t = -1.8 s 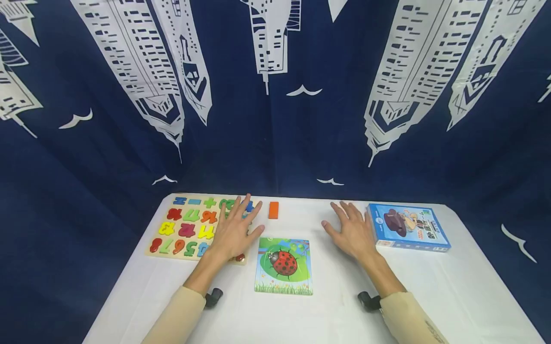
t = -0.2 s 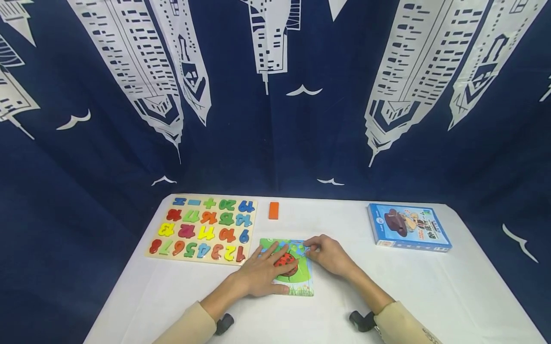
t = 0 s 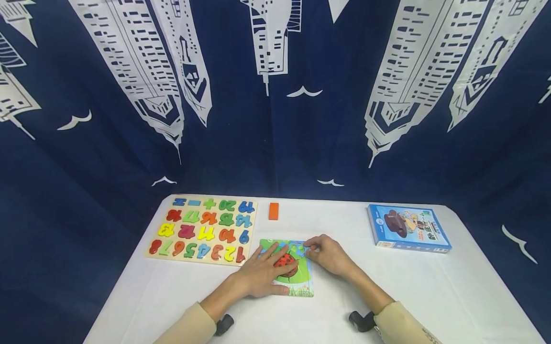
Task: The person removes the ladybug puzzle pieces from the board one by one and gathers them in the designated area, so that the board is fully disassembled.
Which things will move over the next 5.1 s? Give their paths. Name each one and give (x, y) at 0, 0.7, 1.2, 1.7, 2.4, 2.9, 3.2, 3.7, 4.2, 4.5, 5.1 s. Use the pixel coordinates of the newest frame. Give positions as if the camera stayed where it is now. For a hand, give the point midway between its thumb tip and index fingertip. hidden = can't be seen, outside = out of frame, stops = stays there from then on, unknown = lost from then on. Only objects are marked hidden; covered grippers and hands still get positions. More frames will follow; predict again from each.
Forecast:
blue and green corner puzzle piece: (300, 250) (300, 250) (299, 250) (299, 249) (333, 246) (348, 247) (352, 247) stops
right hand: (311, 249) (312, 246) (310, 246) (309, 243) (343, 239) (357, 242) (362, 244) stops

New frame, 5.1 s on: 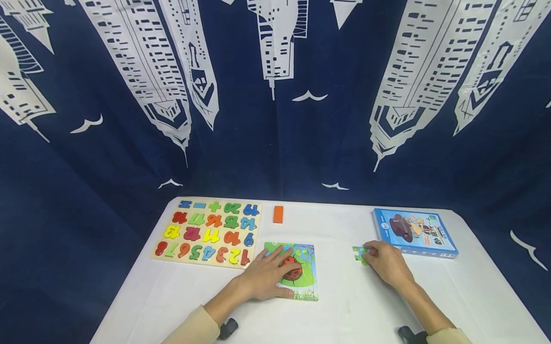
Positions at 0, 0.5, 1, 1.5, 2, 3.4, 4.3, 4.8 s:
blue, green and red edge puzzle piece: (291, 252) (291, 252) (291, 252) (290, 254) (290, 253) (288, 253) (325, 250) (337, 251)
right hand: (370, 251) (337, 249) (307, 253) (302, 254) (301, 253) (297, 250) (336, 244) (346, 244)

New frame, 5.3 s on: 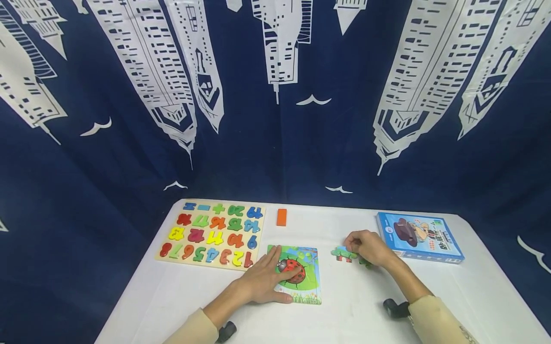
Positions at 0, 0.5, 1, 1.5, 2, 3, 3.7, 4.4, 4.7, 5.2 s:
right hand: (353, 247) (354, 247) (355, 248) (353, 249) (351, 251) (351, 251) (303, 259) (289, 262) stops

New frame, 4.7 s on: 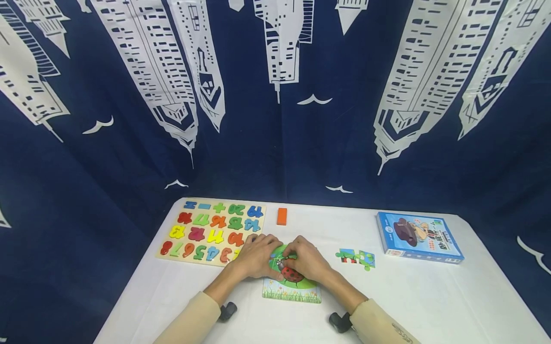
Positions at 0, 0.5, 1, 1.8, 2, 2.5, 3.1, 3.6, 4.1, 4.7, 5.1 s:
green corner puzzle piece: (278, 256) (278, 256) (278, 255) (281, 253) (287, 251) (323, 244) (328, 253) stops
right hand: (288, 261) (288, 261) (287, 251) (291, 248) (296, 244) (331, 236) (337, 246) stops

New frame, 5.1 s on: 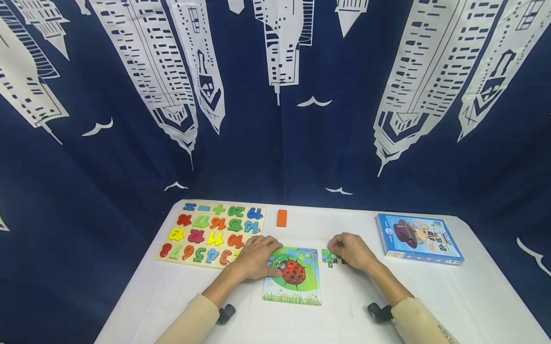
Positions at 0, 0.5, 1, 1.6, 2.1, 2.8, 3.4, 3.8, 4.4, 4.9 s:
green and red side puzzle piece: (308, 275) (308, 275) (308, 275) (308, 275) (308, 275) (309, 276) (310, 276) (309, 275) (334, 277) (361, 281)
left hand: (289, 260) (290, 260) (297, 268) (306, 299) unknown
right hand: (336, 250) (334, 249) (319, 268) (318, 273) (318, 274) (318, 271) (318, 270) (319, 270) (346, 271) (371, 274)

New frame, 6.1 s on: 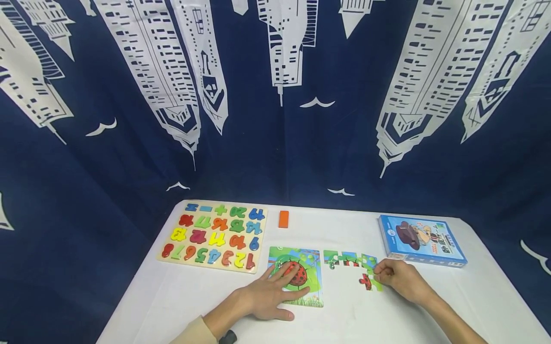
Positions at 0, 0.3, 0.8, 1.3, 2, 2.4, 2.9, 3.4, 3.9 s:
right hand: (381, 276) (381, 275) (381, 275) (375, 269) (312, 272) (301, 270) (300, 269) (301, 267) (301, 264)

